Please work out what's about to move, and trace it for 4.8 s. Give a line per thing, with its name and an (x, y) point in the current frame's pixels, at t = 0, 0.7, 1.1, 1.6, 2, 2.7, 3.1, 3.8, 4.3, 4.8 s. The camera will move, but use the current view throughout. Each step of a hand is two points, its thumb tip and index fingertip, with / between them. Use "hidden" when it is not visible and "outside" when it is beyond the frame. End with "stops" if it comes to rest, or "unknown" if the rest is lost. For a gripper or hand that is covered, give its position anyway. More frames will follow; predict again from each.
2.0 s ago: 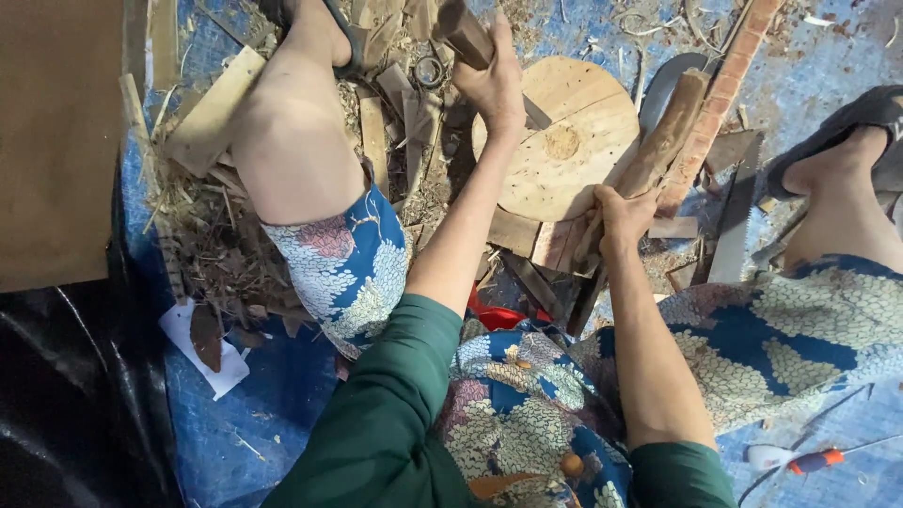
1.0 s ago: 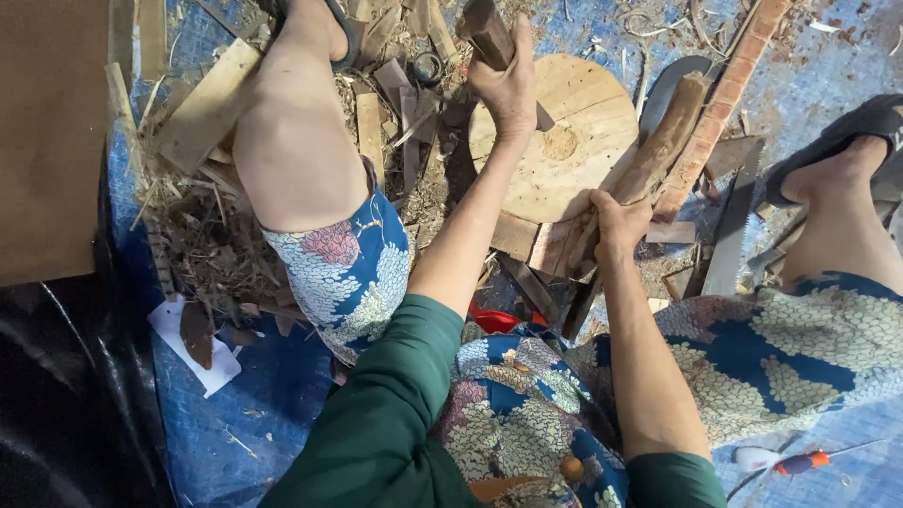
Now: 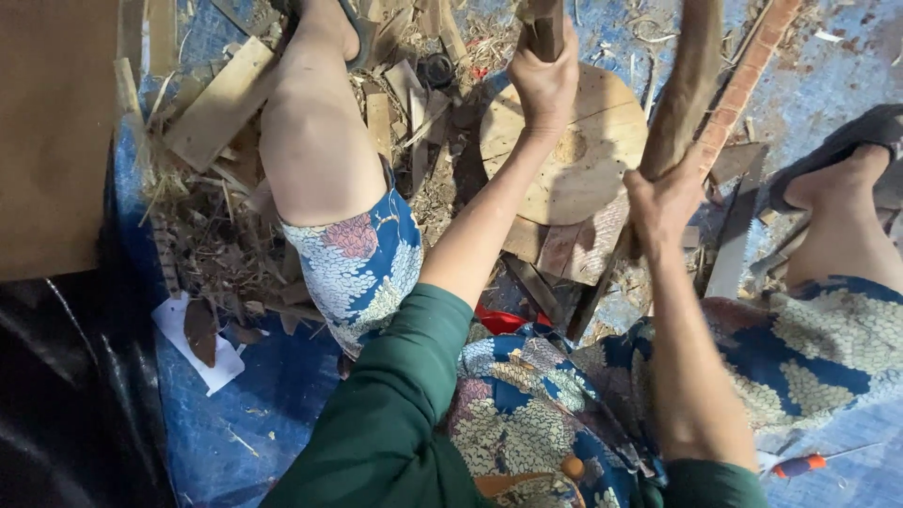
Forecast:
wooden-handled chisel: (546, 54) (556, 64) (562, 63) (569, 65) (567, 69) (524, 61) (486, 90) (544, 59) (559, 58) (571, 61)
thick wooden club mallet: (677, 113) outside outside (685, 3) (618, 32) (668, 164) stops
left hand: (572, 28)/(569, 37) (584, 43)/(567, 18) (590, 43)/(577, 22) (597, 52)/(580, 23) (592, 53)/(574, 19) (538, 21)/(533, 24) (477, 49)/(475, 56) (572, 19)/(571, 46) (594, 30)/(590, 54) (611, 37)/(601, 63)
right hand: (637, 175)/(671, 150) (709, 1)/(708, 21) outside/(728, 8) (680, 63)/(702, 37) (673, 76)/(701, 53) (613, 192)/(644, 189) (612, 191)/(640, 188) (611, 190)/(633, 191) stops

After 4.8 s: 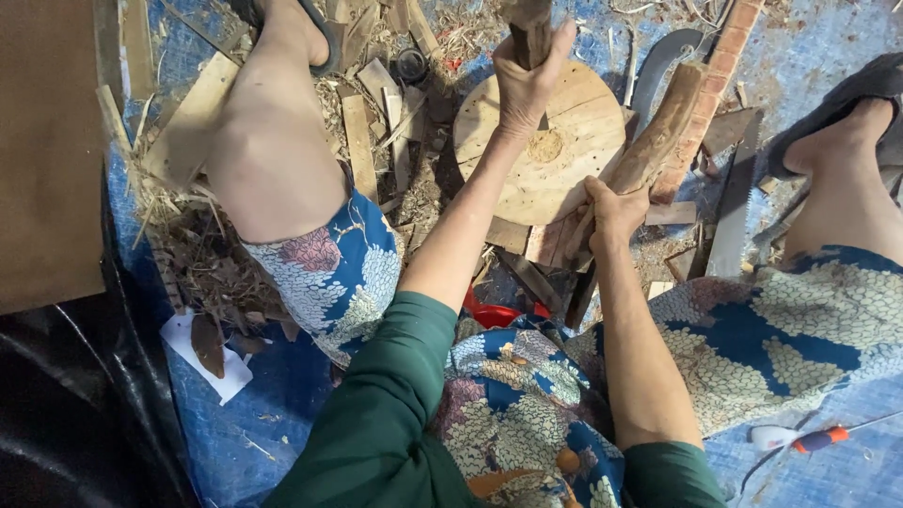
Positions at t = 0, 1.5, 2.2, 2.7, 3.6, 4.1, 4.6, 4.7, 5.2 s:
wooden-handled chisel: (532, 58) (554, 61) (561, 66) (545, 60) (462, 76) (482, 80) stops
thick wooden club mallet: (653, 150) (644, 38) (700, 36) (660, 162) (648, 171) stops
left hand: (568, 30)/(563, 57) (589, 56)/(575, 62) (590, 51)/(580, 56) (576, 38)/(576, 39) (472, 37)/(477, 53) (498, 41)/(498, 60) (498, 43)/(501, 64) stops
right hand: (594, 179)/(619, 179) (692, 87)/(708, 52) (696, 80)/(707, 52) (606, 191)/(633, 183) (599, 188)/(623, 190) stops

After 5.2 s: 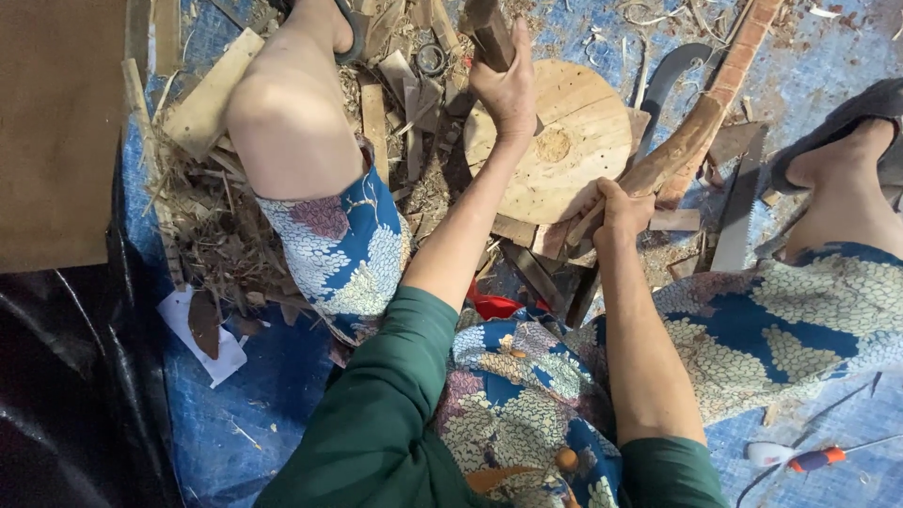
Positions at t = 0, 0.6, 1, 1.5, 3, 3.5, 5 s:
wooden-handled chisel: (504, 65) (507, 65) (529, 76) (528, 83) (526, 58) (484, 71) (507, 61)
thick wooden club mallet: (660, 165) (661, 163) (673, 124) (613, 26) (680, 106) (664, 132) (663, 150)
left hand: (523, 27)/(523, 50) (530, 31)/(528, 55) (555, 47)/(546, 49) (558, 61)/(545, 48) (552, 42)/(541, 37) (488, 42)/(479, 40) (525, 18)/(526, 50)
right hand: (607, 179)/(629, 189) (607, 178)/(630, 188) (620, 165)/(664, 137) (687, 78)/(709, 40) (611, 172)/(647, 153) (606, 175)/(639, 175) (610, 174)/(635, 176)

